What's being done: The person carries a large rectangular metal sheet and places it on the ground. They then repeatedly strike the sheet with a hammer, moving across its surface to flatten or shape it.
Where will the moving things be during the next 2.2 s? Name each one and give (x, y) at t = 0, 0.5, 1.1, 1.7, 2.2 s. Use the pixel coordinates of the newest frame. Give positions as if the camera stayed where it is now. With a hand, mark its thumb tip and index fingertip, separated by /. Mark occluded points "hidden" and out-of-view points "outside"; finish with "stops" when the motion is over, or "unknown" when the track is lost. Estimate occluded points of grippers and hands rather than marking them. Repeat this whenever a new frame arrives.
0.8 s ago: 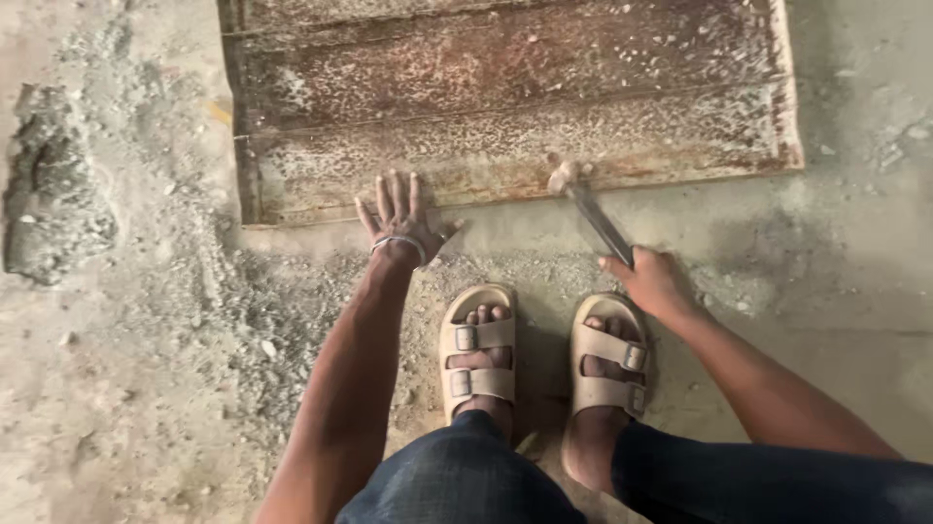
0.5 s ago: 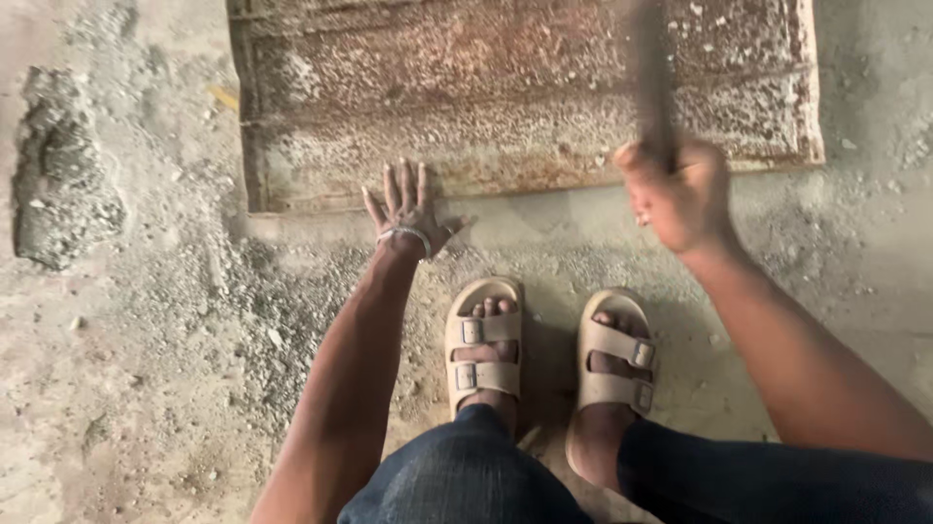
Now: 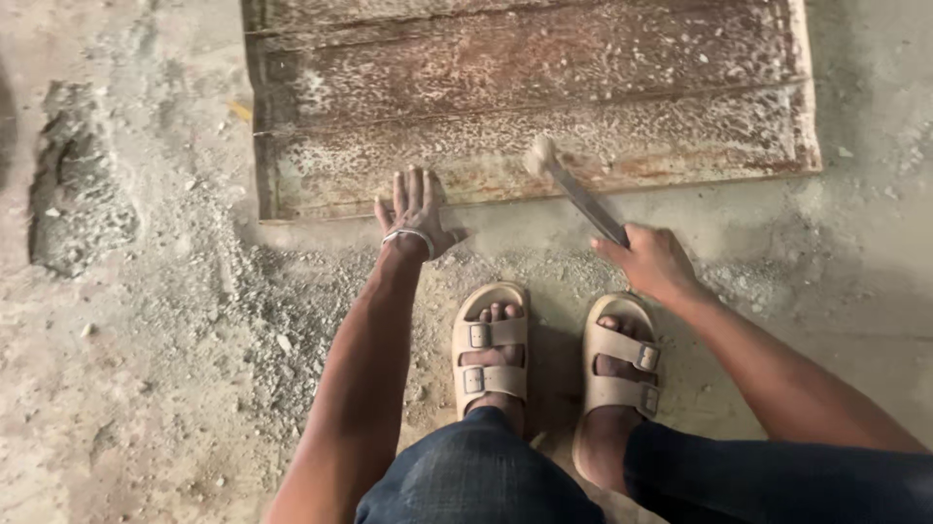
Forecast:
hammer with dark handle: (574, 192) (556, 210) (608, 119) (582, 38) (471, 131)
left hand: (470, 235)/(430, 171) (444, 239)/(389, 178) (422, 237)/(366, 176) (405, 244)/(342, 183) (403, 253)/(342, 183)
right hand: (593, 243)/(623, 254) (568, 243)/(594, 252) (571, 194)/(567, 209) (547, 153)/(549, 179) (504, 212)/(533, 224)

